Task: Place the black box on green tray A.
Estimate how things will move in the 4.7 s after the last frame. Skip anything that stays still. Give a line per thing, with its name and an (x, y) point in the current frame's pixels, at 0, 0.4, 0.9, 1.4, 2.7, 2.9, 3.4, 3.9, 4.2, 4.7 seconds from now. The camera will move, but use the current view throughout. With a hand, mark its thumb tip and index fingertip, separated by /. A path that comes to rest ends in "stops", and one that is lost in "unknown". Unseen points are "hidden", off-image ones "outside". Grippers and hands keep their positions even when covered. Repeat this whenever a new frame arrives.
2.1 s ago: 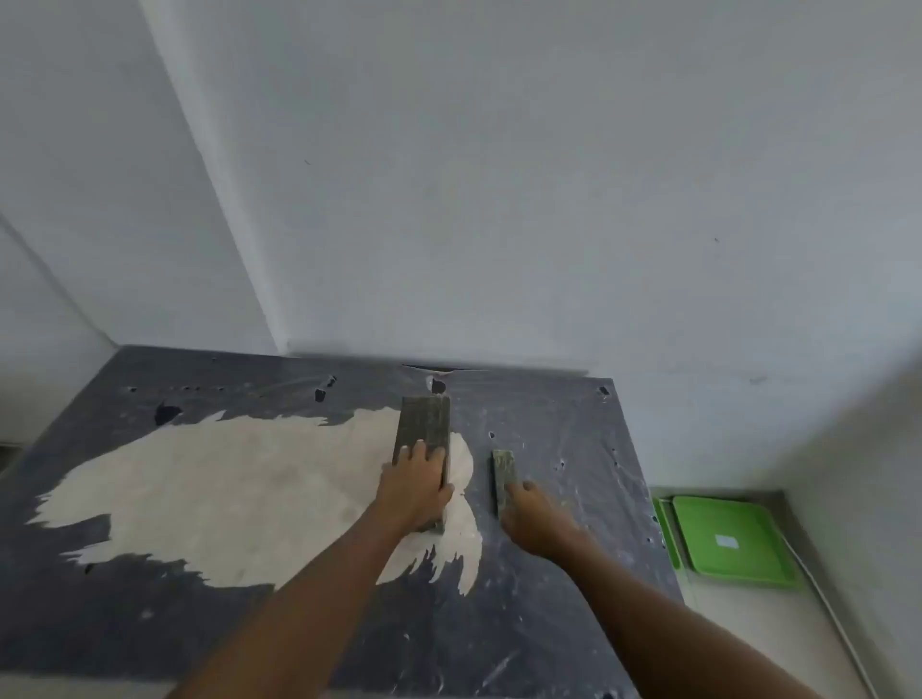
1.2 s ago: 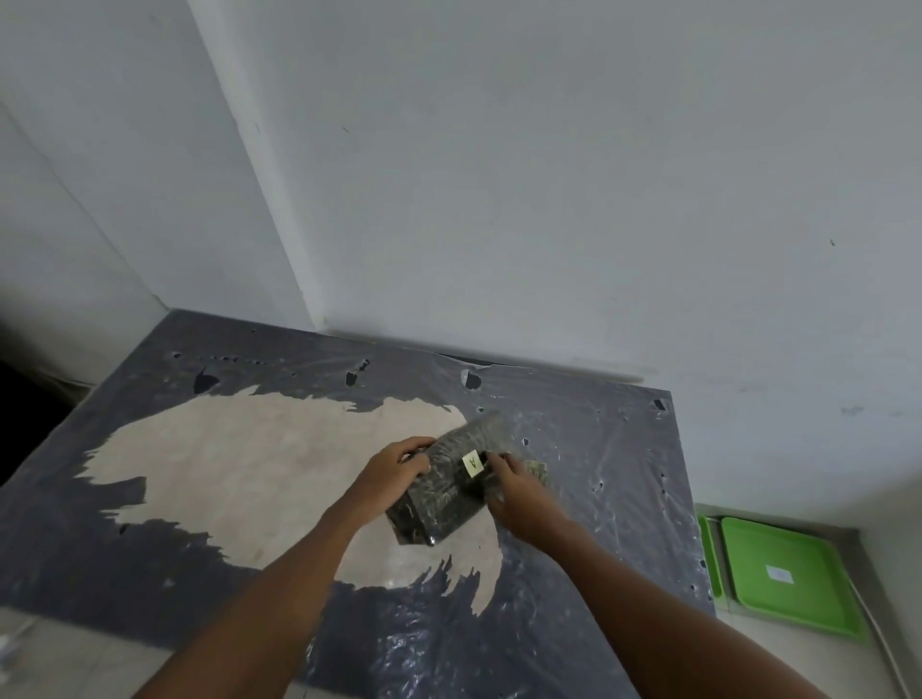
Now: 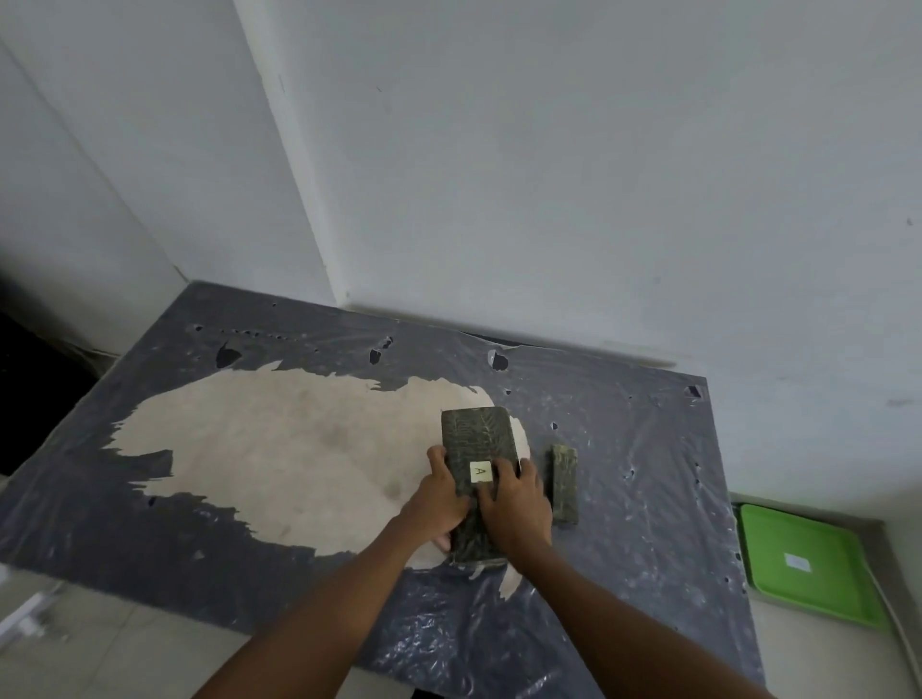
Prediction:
large black wrapped box labeled A: (481, 480) (482, 476) (491, 492) (507, 495) outside (921, 598) (793, 571) (711, 550) (695, 531) (677, 507)
left hand: (473, 491)/(450, 453) (466, 500)/(459, 470) (456, 546)/(481, 452) (490, 533)/(500, 455) outside/(914, 572) (901, 643)/(886, 546) (784, 603)/(772, 534) (705, 574)/(699, 521) (689, 552)/(683, 505) (665, 522)/(668, 483)
right hand: (483, 484)/(499, 459) (446, 533)/(497, 471) (524, 549)/(499, 464) (533, 545)/(535, 454) outside outside (868, 616)/(862, 566) (771, 579)/(775, 548) (745, 570)/(748, 541) (714, 578)/(714, 548)

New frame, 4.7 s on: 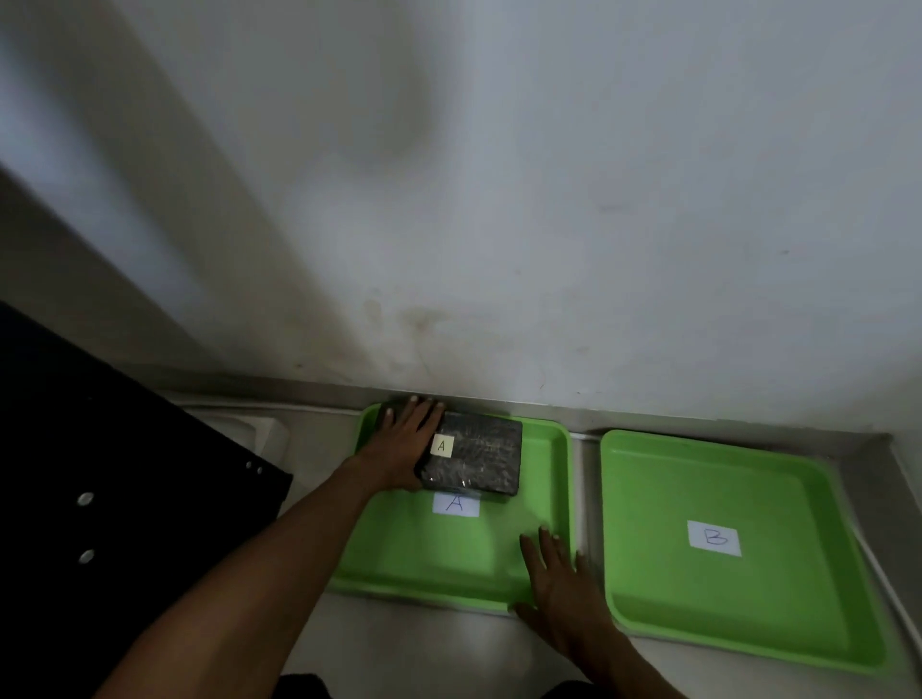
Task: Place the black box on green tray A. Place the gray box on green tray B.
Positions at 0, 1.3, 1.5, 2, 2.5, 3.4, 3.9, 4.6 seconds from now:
left hand: (422, 485)/(436, 401) (349, 661)/(370, 458) unknown
right hand: (514, 601)/(527, 529) outside/(692, 560) unknown

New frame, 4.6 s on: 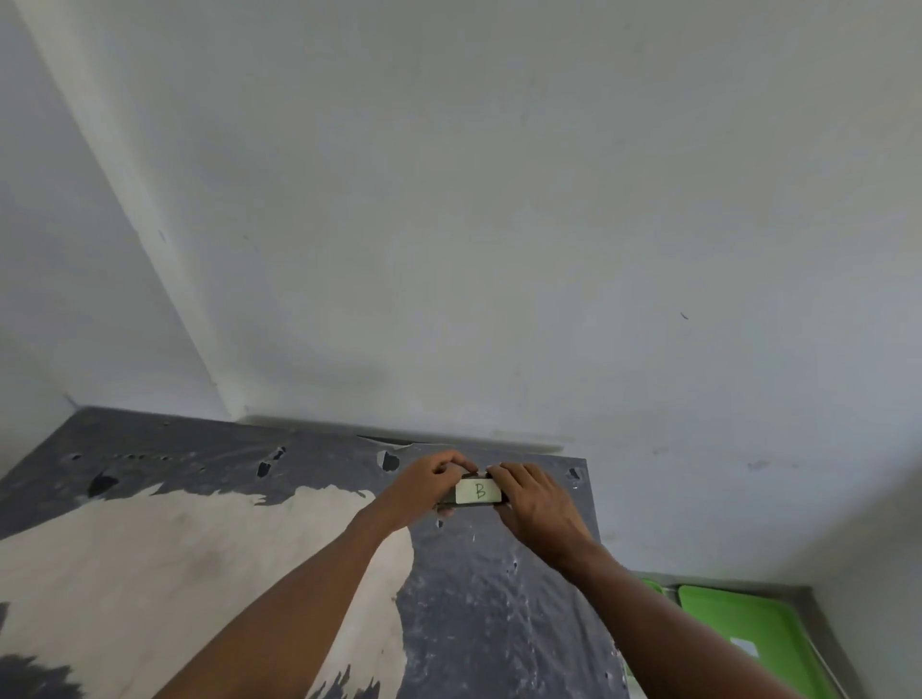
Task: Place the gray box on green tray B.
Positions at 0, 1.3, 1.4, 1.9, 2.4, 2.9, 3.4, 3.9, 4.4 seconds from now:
small gray box labeled B: (477, 491) (829, 614) (880, 629) outside outside (812, 648) (764, 646) (729, 619) (724, 621)
left hand: (459, 469)/(475, 473) (826, 603)/(819, 579) (878, 624)/(869, 606) outside (893, 635)/(876, 611) (782, 655)/(773, 632) (738, 658)/(733, 636) (703, 631)/(704, 605) (700, 635)/(697, 612)
right hand: (500, 504)/(493, 473) (897, 663)/(871, 603) outside outside outside (840, 660)/(828, 642) (786, 656)/(777, 639) (748, 625)/(737, 609) (745, 628)/(735, 607)

